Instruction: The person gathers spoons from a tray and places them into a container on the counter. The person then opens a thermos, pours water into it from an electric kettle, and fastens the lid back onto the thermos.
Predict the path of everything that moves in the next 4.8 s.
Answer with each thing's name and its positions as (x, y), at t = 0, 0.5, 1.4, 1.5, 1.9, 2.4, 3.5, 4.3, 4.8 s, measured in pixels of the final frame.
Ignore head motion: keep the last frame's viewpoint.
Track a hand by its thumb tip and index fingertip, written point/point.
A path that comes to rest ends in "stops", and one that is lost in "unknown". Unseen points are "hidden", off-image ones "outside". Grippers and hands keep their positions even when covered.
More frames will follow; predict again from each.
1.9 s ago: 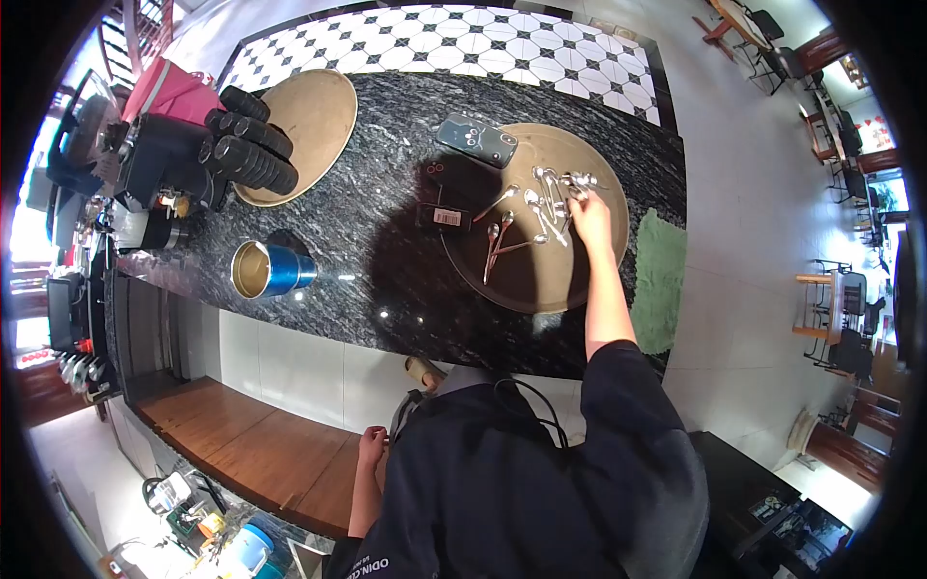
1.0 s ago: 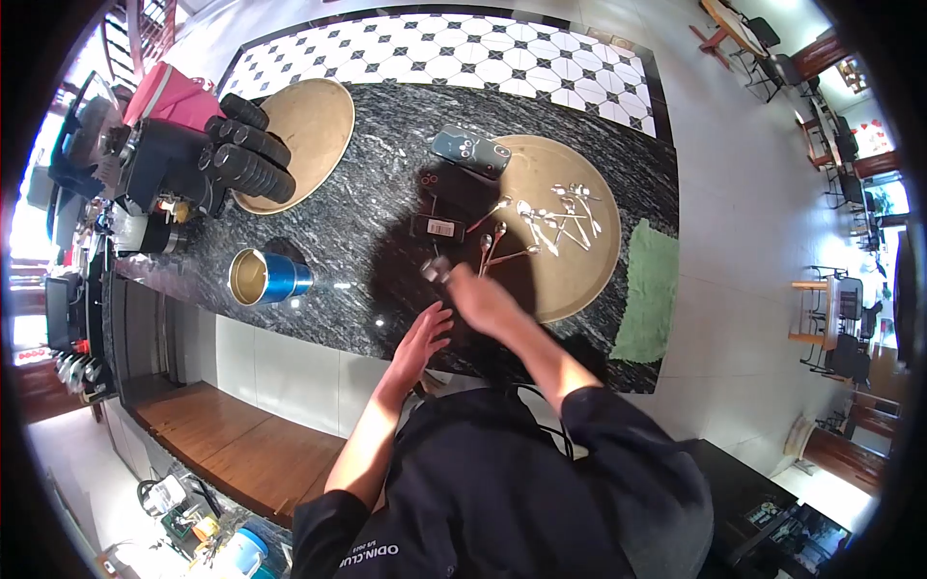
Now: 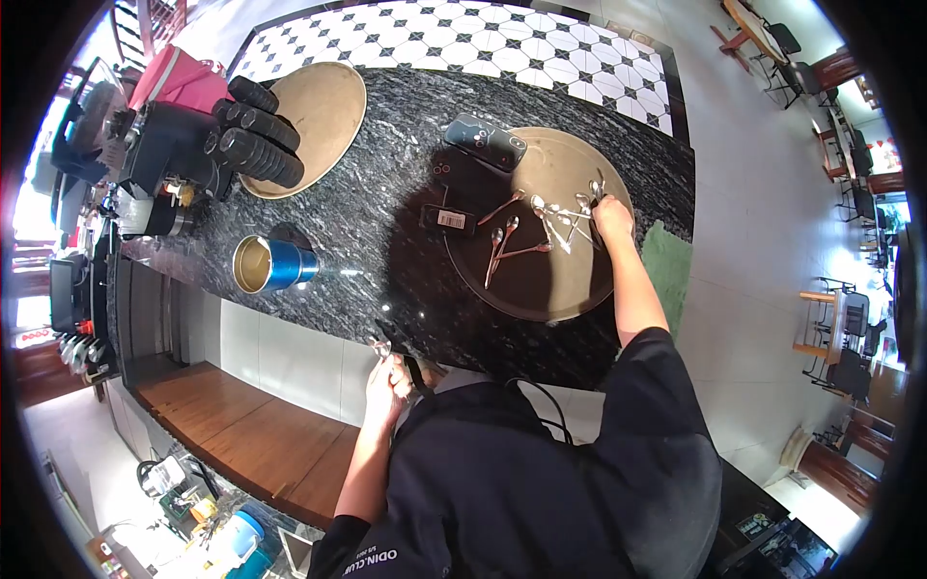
bunch of metal spoons: (384, 352) (410, 310) (416, 319) (417, 336) (401, 354) (395, 349) (385, 353) stops
left hand: (388, 355)/(396, 364) (418, 315)/(428, 322) (421, 327)/(428, 339) (419, 344)/(431, 357) (409, 361)/(419, 370) (404, 353)/(412, 363) (395, 357)/(402, 369) stops
right hand: (602, 202)/(606, 207) (501, 259)/(506, 263) (559, 228)/(562, 217) (592, 211)/(601, 210) (569, 224)/(576, 218) (580, 212)/(596, 214) (543, 225)/(554, 224) (558, 238)/(571, 236) (556, 257)/(547, 258)

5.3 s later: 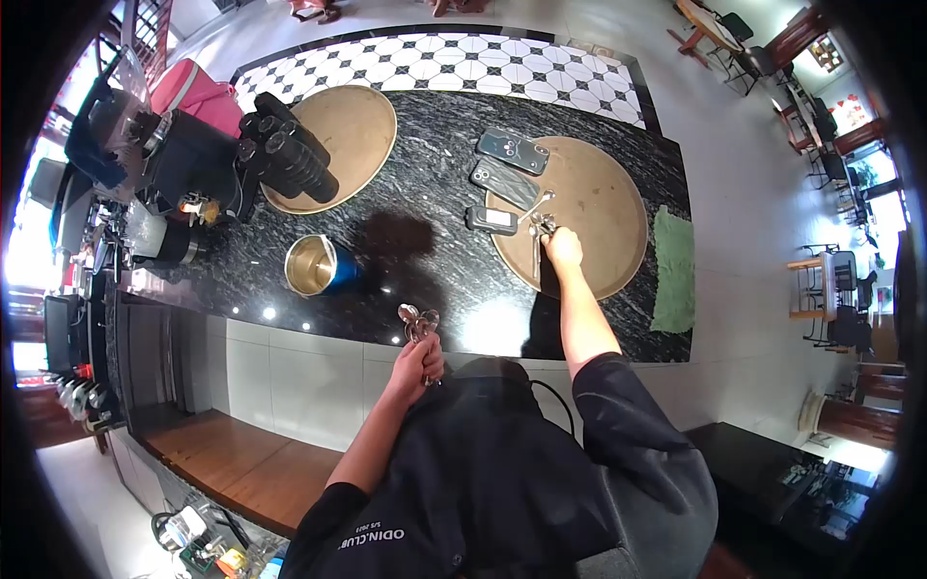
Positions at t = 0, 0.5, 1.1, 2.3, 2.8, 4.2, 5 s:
bunch of metal spoons: (420, 324) (398, 330) (430, 298) (499, 245) (485, 243) (453, 233) (444, 253)
left hand: (430, 334)/(432, 346) (407, 342)/(405, 353) (441, 306)/(442, 318) (511, 250)/(519, 249) (489, 237)/(496, 240) (478, 225)/(485, 235) (460, 261)/(465, 273)
right hand: (542, 236)/(556, 240) (524, 245)/(542, 246) (534, 248)/(548, 249) (509, 267)/(520, 264) (498, 265)/(511, 257) (510, 227)/(491, 225) (550, 220)/(554, 213)

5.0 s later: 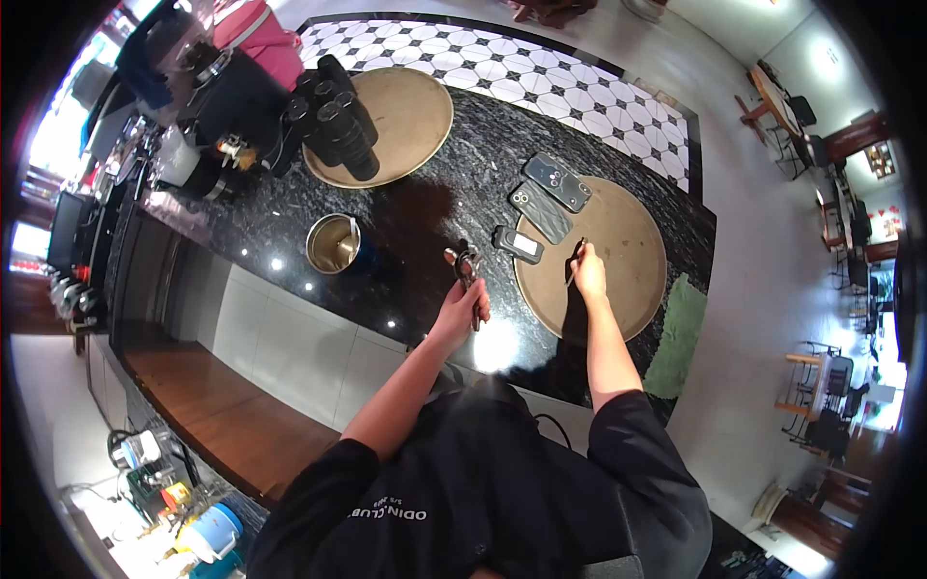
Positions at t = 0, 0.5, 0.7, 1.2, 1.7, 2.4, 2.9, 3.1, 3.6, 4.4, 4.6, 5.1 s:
bunch of metal spoons: (465, 268) (454, 305) (374, 366) (239, 457) (209, 476) (165, 468) (151, 473) (151, 474) (135, 470) (169, 480) stops
left hand: (478, 279)/(480, 292) (464, 319)/(473, 304) (376, 373)/(392, 368) (241, 464)/(252, 470) (207, 469)/(214, 476) (153, 463)/(154, 458) (138, 469)/(138, 472) (137, 470)/(138, 469) (132, 486)/(131, 479) (157, 470)/(159, 471) stops
right hand: (574, 259)/(580, 253) (462, 324)/(472, 318) (392, 373)/(391, 369) (216, 446)/(208, 438) (198, 488)/(201, 487) (147, 449)/(145, 451) (146, 466)/(149, 470) (147, 467)/(149, 470) (131, 467)/(134, 470) (160, 479)/(163, 481) (156, 482)/(159, 492) (159, 482)/(160, 483)

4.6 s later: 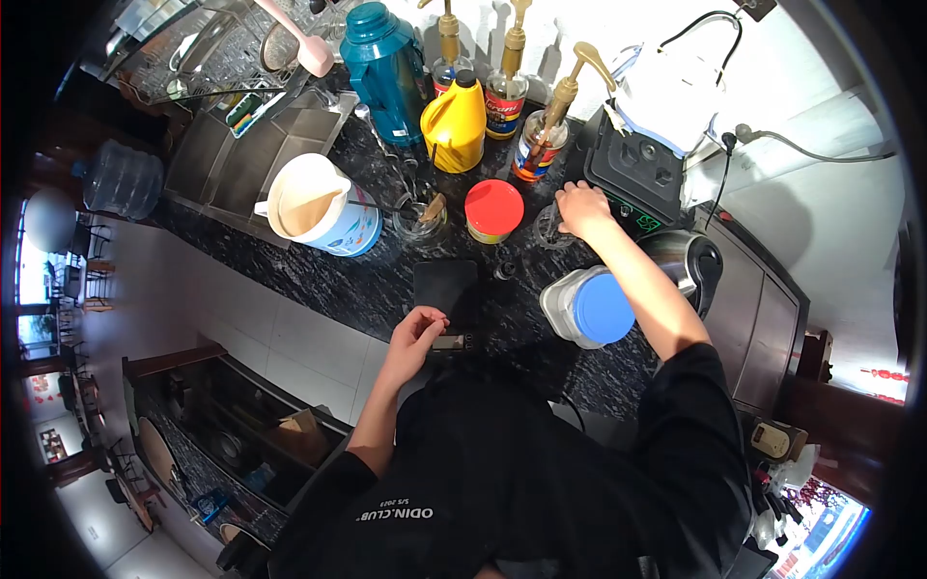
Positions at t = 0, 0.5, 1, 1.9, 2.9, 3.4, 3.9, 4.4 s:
single metal spoon: hidden hidden hidden hidden (556, 203) (619, 195) (580, 263) (574, 259)
thin metal whisk attachment: hidden hidden hidden (575, 218) (608, 234) (576, 251) (662, 386) hidden
left hand: (440, 323)/(443, 319) (456, 317)/(457, 312) (484, 303)/(484, 299) (556, 213)/(556, 208) (541, 195)/(543, 188) (537, 200)/(544, 196) (561, 210)/(564, 207) (551, 273)/(545, 273)
right hand: (564, 229)/(567, 201) (554, 231)/(556, 226) (575, 222)/(576, 217) (583, 222)/(582, 223) (641, 231)/(639, 230) (596, 268)/(602, 262) (708, 397)/(706, 393) (656, 389)/(647, 386)

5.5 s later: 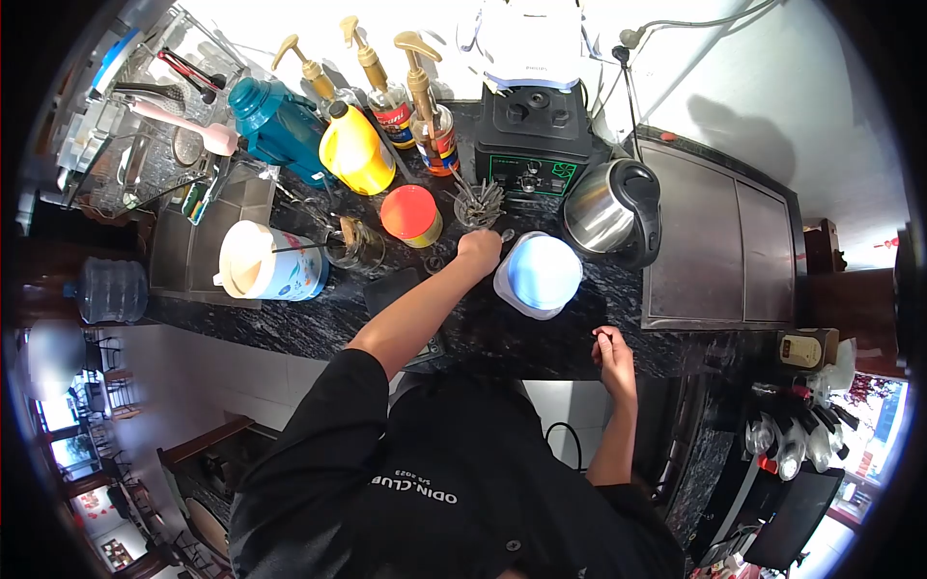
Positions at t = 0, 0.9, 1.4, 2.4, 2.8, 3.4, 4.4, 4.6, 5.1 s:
thin metal whisk attachment: hidden hidden hidden (328, 361) (264, 390) (248, 381) hidden hidden (462, 250)
silver milk frother handle: (436, 262) (436, 262) (429, 271) (332, 347) (297, 362) (295, 353) (448, 257) (448, 252) (463, 264)
left hand: (493, 253)/(487, 250) (464, 192)/(457, 195) (428, 287)/(413, 255) (301, 390)/(307, 348) (255, 403)/(258, 363) (247, 389)/(246, 349) (455, 271)/(452, 255) (462, 268)/(460, 256) (464, 279)/(459, 259)
right hand: (600, 334)/(593, 334) (609, 332)/(603, 319) (627, 336)/(614, 331) (341, 371)/(338, 354) (279, 404)/(266, 387) (269, 400)/(251, 378) (527, 410)/(533, 398) (568, 462)/(561, 457) outside

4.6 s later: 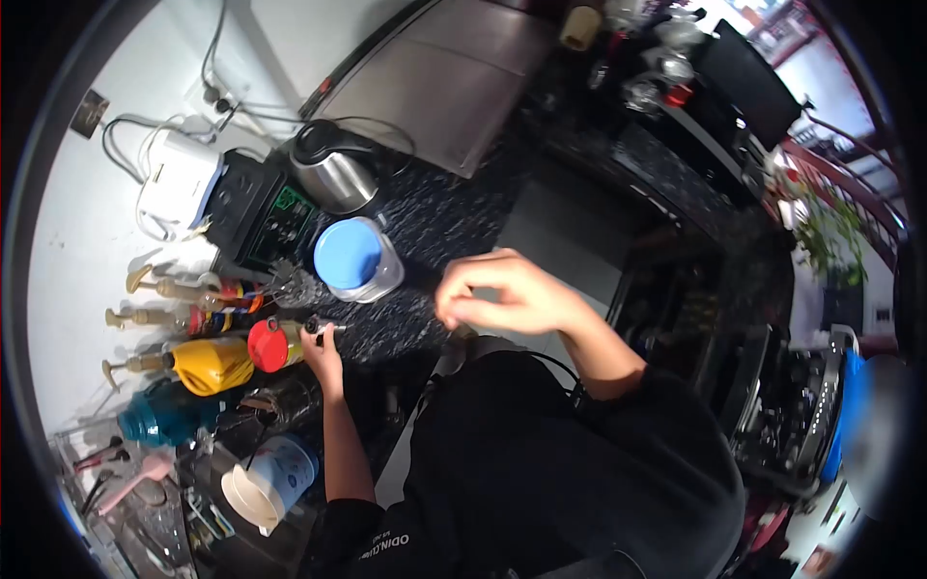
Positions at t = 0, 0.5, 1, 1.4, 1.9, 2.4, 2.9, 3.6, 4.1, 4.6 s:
silver milk frother handle: (320, 329) (338, 320) (343, 307) (350, 312) stops
teal thermos: (174, 415) (174, 415) (174, 415) (174, 415) (174, 415) (169, 418) (140, 434) (131, 438) (120, 456) (104, 472)
left hand: (329, 324)/(320, 321) (340, 326)/(323, 323) (339, 327)/(321, 320) (353, 340)/(306, 329) (334, 468)/(312, 457) (354, 529)/(341, 525) (351, 537)/(339, 532) (350, 534)/(337, 529) (351, 531)/(338, 526) (336, 507)/(322, 499)
right hand: (455, 311)/(453, 317) outside outside outside (133, 526)/(129, 500) (162, 431)/(170, 435) (120, 431)/(132, 436) (114, 431)/(126, 436) (118, 449)/(129, 452) (83, 468)/(105, 475)

